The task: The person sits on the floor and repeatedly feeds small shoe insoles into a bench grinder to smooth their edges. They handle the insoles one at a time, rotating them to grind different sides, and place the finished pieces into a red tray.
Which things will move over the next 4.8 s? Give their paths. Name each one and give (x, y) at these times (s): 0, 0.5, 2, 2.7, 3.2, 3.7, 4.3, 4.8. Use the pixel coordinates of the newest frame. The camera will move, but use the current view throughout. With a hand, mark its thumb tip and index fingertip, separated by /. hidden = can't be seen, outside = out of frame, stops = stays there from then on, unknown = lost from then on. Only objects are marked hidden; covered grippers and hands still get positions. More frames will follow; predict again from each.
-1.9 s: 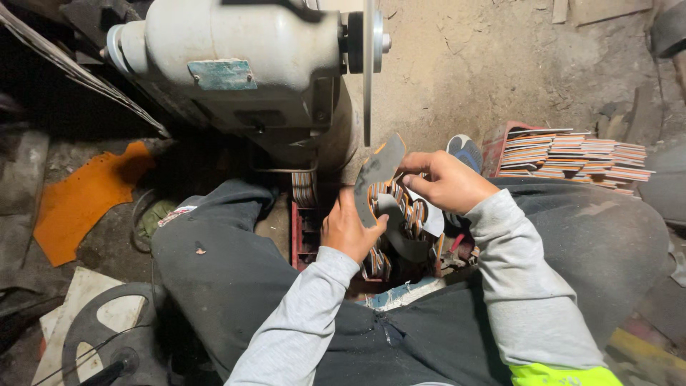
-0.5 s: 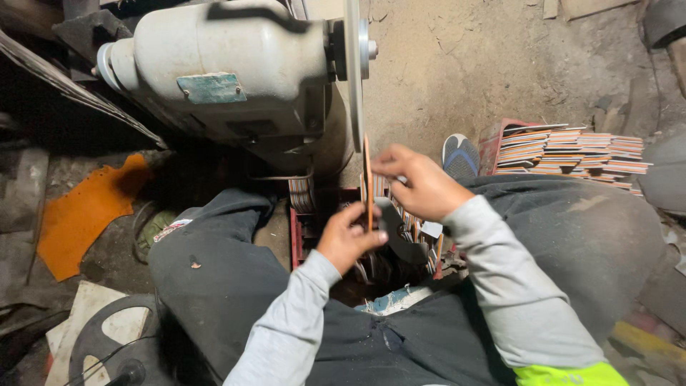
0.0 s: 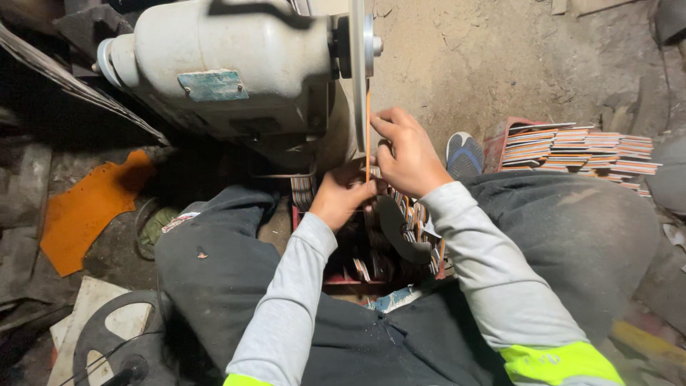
orange curved insole piece: (368, 134) (375, 182) (380, 201) (362, 139) (371, 166) (368, 179) (362, 162) (370, 158)
left hand: (378, 186)/(379, 164) (377, 231)/(364, 198) (384, 234)/(361, 182) (369, 184)/(373, 171) (381, 207)/(378, 180) (382, 219)/(377, 191) (369, 203)/(378, 187) (382, 201)/(381, 177)
right hand: (386, 145)/(371, 117) (397, 193)/(378, 181) (404, 181)/(396, 166) (392, 153)/(365, 122) (395, 168)/(375, 149) (394, 189)/(374, 169) (382, 164)/(364, 140) (390, 162)/(376, 149)

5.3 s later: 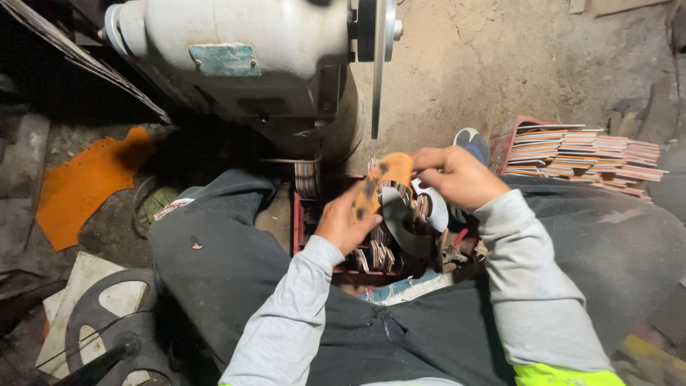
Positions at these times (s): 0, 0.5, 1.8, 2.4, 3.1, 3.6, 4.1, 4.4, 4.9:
orange curved insole piece: (381, 178) (392, 183) (380, 114) (406, 170) (424, 191) (425, 187) (431, 215) stops
white-grey curved insole piece: (399, 229) (399, 229) (399, 229) (399, 229) (399, 229) (416, 219) (419, 218) (427, 213) (416, 140)
left hand: (379, 218)/(367, 182) (377, 212)/(368, 168) (384, 168)/(383, 149) (408, 229)/(399, 190) (401, 230)/(411, 221) (401, 229)/(407, 223) (406, 234)/(407, 217) (395, 212)/(400, 222) (392, 187)/(394, 176)
right hand: (419, 174)/(402, 171) (422, 163)/(405, 161) (398, 137)/(380, 102) (408, 177)/(409, 176) (437, 188)/(444, 180) (427, 179)/(440, 163) (421, 203)/(420, 174) (426, 215)/(424, 204) (397, 146)/(403, 113)

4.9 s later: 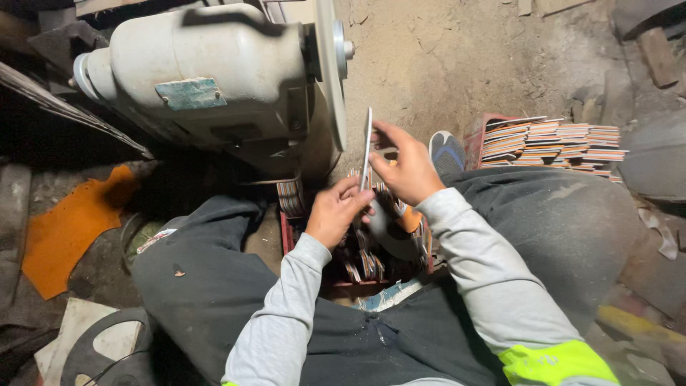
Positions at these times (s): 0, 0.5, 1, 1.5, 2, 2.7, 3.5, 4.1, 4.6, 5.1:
white-grey curved insole piece: (367, 150) (342, 139) (337, 146) (339, 154) (338, 131) (351, 119) (356, 142) (374, 163) (388, 167) (347, 120)
left hand: (370, 194)/(372, 183) (363, 195)/(363, 178) (364, 201)/(362, 176) (372, 210)/(364, 181) (359, 189)/(362, 172) (360, 167)/(364, 165) (373, 198)/(370, 182) (389, 227)/(372, 216) (382, 233)/(356, 167) (368, 172)/(367, 156)
right hand: (370, 155)/(373, 122) (374, 153)/(353, 126) (372, 151)/(358, 129) (383, 169)/(368, 142) (366, 154)/(349, 124) (370, 145)/(348, 100) (380, 172)/(361, 141) (381, 220)/(371, 175) (398, 176)/(389, 154) (376, 143)/(347, 114)

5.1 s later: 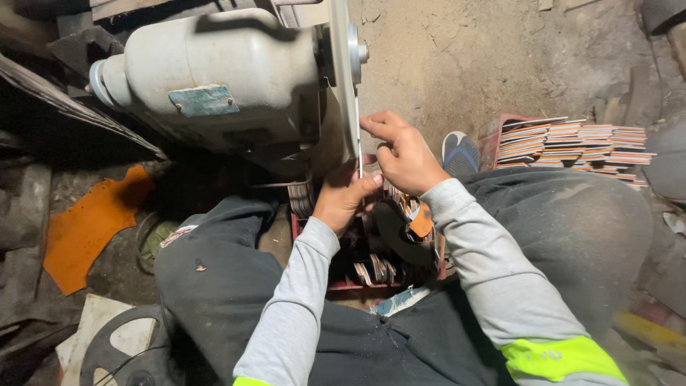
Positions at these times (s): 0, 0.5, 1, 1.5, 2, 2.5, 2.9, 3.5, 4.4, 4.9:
white-grey curved insole piece: (358, 137) (354, 170) (343, 144) (361, 195) (348, 147) (358, 184) (354, 163) (416, 170) (419, 185) (419, 218)
white-grey curved insole piece: (397, 238) (397, 238) (397, 238) (397, 238) (397, 238) (397, 238) (397, 238) (397, 238) (398, 225) (396, 217)
left hand: (378, 179)/(377, 162) (385, 214)/(374, 187) (380, 190)/(380, 168) (388, 236)/(360, 196) (379, 189)/(380, 167) (388, 225)/(362, 184) (390, 209)/(378, 176) (396, 221)/(384, 199) (400, 245)/(407, 237) (410, 247)/(410, 245)
right hand: (386, 149)/(357, 121) (391, 173)/(363, 153) (384, 148)/(363, 130) (397, 202)/(393, 199) (381, 153)/(368, 139) (395, 188)/(380, 183) (382, 165)/(373, 156) (427, 167)/(429, 163) (421, 190)/(438, 168) (393, 215)/(406, 208)

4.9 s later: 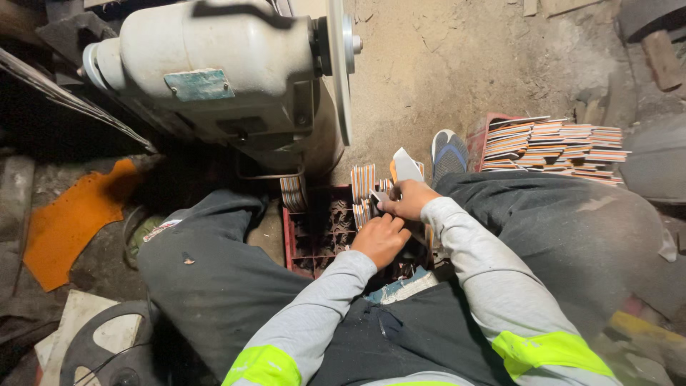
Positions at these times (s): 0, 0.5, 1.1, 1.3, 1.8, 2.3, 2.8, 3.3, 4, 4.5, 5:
white-grey curved insole piece: (386, 206) (389, 177) (353, 128) (352, 151) (353, 130) (363, 158) (354, 127) (362, 134) (369, 174) (380, 177) (352, 124)
left hand: (399, 238)/(399, 237) (402, 223)/(375, 184) (373, 187)/(368, 165) (375, 211)/(365, 182) (366, 189)/(365, 165) (369, 218)/(357, 184) (366, 187)/(366, 166) (377, 192)/(371, 168) (388, 225)/(367, 208) (388, 230)/(353, 170) (366, 165)/(363, 148)
right hand: (383, 207)/(396, 201) (397, 164)/(401, 162) (376, 136)/(356, 114) (381, 156)/(358, 136) (372, 137)/(355, 111) (389, 159)/(371, 145) (371, 145)/(355, 115) (382, 149)/(366, 127) (386, 204)/(368, 173) (394, 168)/(396, 154) (379, 135)/(354, 106)

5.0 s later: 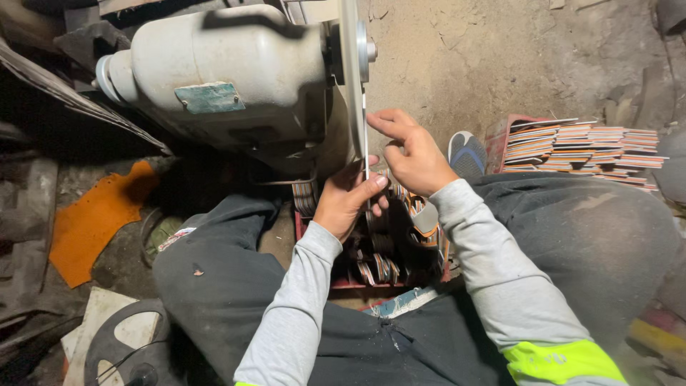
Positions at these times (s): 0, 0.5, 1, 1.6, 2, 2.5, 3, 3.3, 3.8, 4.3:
white-grey curved insole piece: (366, 145) (372, 183) (360, 153) (368, 148) (369, 189) (368, 147) (374, 187) (377, 193) (388, 159) (365, 140)
left hand: (378, 180)/(375, 160) (388, 223)/(370, 188) (373, 198)/(377, 177) (380, 192)/(380, 169) (384, 232)/(375, 196) (382, 193)/(382, 168) (361, 223)/(348, 192) (363, 221)/(356, 181) (399, 214)/(376, 176) (381, 184)/(379, 166)
right hand: (393, 149)/(367, 119) (403, 180)/(384, 171) (385, 160)/(362, 132) (394, 152)/(371, 126) (400, 193)/(376, 174) (390, 147)/(371, 127) (425, 171)/(400, 169) (401, 183)/(389, 175) (395, 183)/(405, 174) (389, 150)/(369, 121)

